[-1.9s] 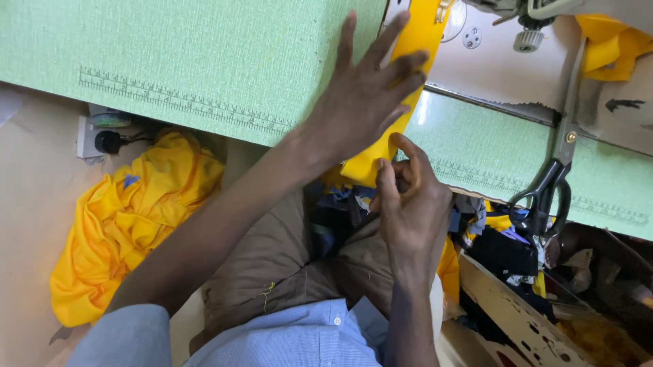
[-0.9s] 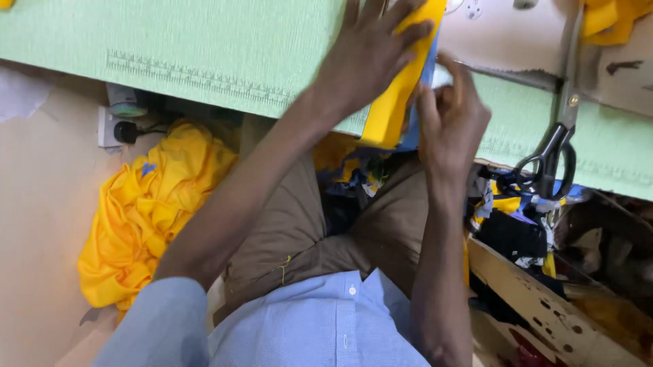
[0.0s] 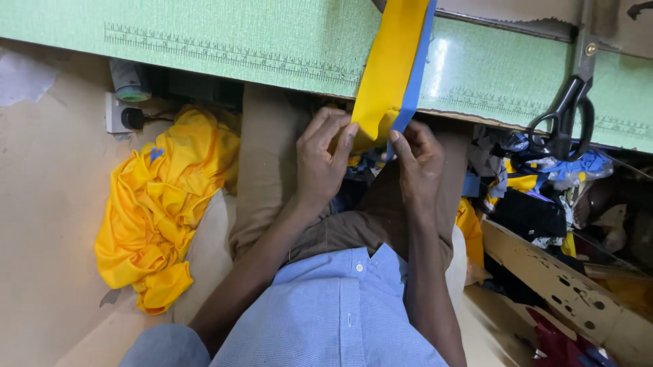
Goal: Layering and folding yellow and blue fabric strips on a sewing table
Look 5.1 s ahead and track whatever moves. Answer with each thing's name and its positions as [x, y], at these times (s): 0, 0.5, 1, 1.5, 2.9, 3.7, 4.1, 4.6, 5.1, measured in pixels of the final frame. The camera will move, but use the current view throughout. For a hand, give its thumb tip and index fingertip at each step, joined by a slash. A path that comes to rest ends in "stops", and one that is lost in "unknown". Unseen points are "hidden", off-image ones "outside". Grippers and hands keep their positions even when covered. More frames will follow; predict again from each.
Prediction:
yellow fabric strip: [388, 66] [380, 76] [385, 75] [393, 79] [398, 88] outside outside [399, 40] [397, 45]
narrow blue fabric strip: [415, 82] [400, 97] [405, 79] hidden hidden hidden hidden [417, 88] [419, 80]
left hand: [349, 123]/[361, 124] [386, 143]/[378, 137] [381, 142]/[367, 155] [388, 125]/[388, 127] [418, 83]/[430, 26] [407, 60]/[427, 12] [399, 35]/outside outside [358, 122]/[343, 104]
right hand: [392, 131]/[392, 126] [371, 178]/[377, 174] [390, 128]/[389, 121] [384, 137]/[380, 133] [381, 151]/[381, 149] [397, 89]/[406, 60] [409, 40]/[416, 13] outside [392, 138]/[394, 132]

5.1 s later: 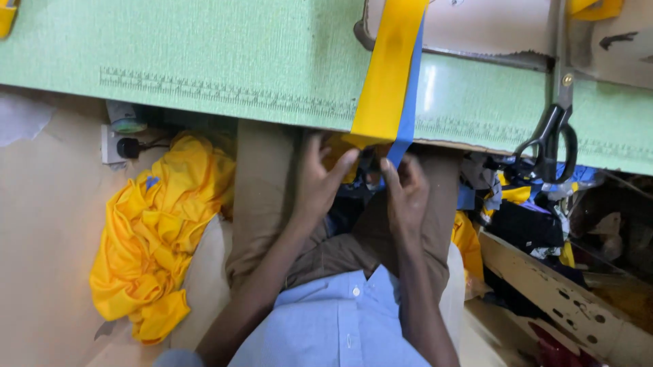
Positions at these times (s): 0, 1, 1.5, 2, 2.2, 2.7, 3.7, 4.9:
yellow fabric strip: [388, 76] [381, 113] [382, 107] [392, 95] [392, 100] [392, 95] [400, 26] [385, 78]
narrow blue fabric strip: [410, 107] [399, 134] [398, 115] hidden hidden hidden hidden [408, 108]
left hand: [352, 151]/[338, 132] [393, 184]/[379, 192] [377, 161]/[373, 164] [381, 166]/[375, 176] [381, 164]/[364, 181] [381, 147]/[377, 124] [385, 93]/[406, 56] [343, 154]/[339, 138]
right hand: [387, 162]/[388, 156] [373, 215]/[375, 222] [380, 160]/[382, 155] [381, 149]/[381, 144] [380, 164]/[378, 157] [377, 177]/[374, 172] [390, 107]/[393, 77] [367, 170]/[371, 170]

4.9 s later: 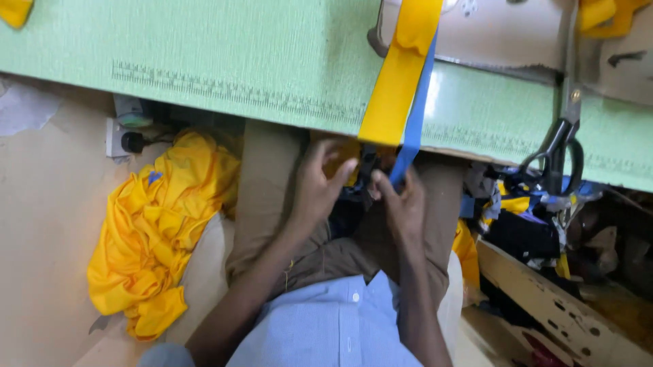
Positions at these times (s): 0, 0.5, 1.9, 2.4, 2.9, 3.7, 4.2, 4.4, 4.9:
yellow fabric strip: [396, 87] [467, 125] [410, 73] [405, 107] [389, 117] [393, 124] [399, 113] [402, 108] [399, 116]
narrow blue fabric strip: [416, 117] [570, 77] [421, 126] [418, 135] [403, 130] [410, 121] hidden hidden hidden
left hand: [351, 160]/[347, 144] [358, 222]/[351, 222] [378, 178]/[382, 177] [390, 185]/[376, 196] [392, 184]/[385, 177] [388, 186]/[377, 191] [392, 175]/[384, 184] [387, 172]/[379, 181] [384, 172]/[363, 187]
right hand: [374, 177]/[377, 177] [479, 97]/[474, 100] [414, 177]/[411, 167] [396, 202]/[403, 199] [373, 215]/[374, 216] [392, 161]/[394, 157] [386, 155]/[392, 149] [383, 148]/[386, 143] [384, 181]/[380, 174]

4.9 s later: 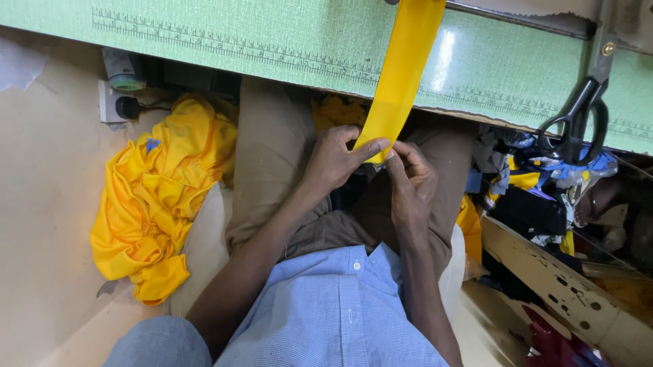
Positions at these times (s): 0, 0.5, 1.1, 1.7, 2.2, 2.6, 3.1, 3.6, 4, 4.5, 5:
yellow fabric strip: [403, 73] [411, 80] [411, 41] outside [404, 21] [404, 19] [417, 14] outside outside [404, 66] [388, 90]
narrow blue fabric strip: hidden hidden hidden [389, 108] [411, 89] [415, 85] [424, 62] [431, 61] [427, 64] [427, 86] [404, 108]
left hand: [385, 138]/[363, 154] [425, 64]/outside [423, 32]/outside [403, 37]/[428, 8] outside [362, 135]/[375, 125] [371, 151]/[355, 173] [351, 151]/[348, 149] [359, 155]/[361, 147] [385, 148]/[375, 160] [395, 144]/[387, 144]
right hand: [385, 147]/[381, 140] [389, 151]/[384, 150] [388, 128]/[399, 107] [416, 54]/[421, 20] outside [383, 155]/[385, 148] [380, 130]/[380, 135] [399, 130]/[394, 129] [406, 126]/[404, 123] [410, 165]/[415, 162] [363, 200]/[372, 189]

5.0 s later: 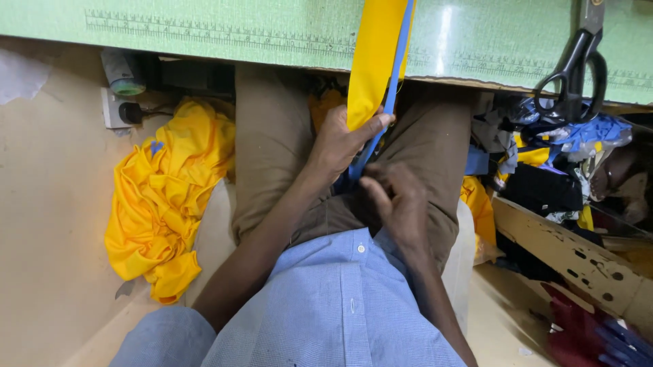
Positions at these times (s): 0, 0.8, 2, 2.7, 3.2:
yellow fabric strip: [374, 59] [375, 51] [390, 48] [383, 47] [389, 58]
narrow blue fabric strip: [395, 80] [397, 64] hidden [401, 65] hidden
left hand: [389, 117]/[382, 119] [383, 118]/[386, 124] [387, 112]/[385, 113] [376, 100]/[374, 119] [378, 116]/[376, 123]
right hand: [362, 177]/[371, 166] [570, 167]/[571, 167] [388, 115]/[391, 111] [378, 115]/[377, 105] [386, 125]/[380, 120]

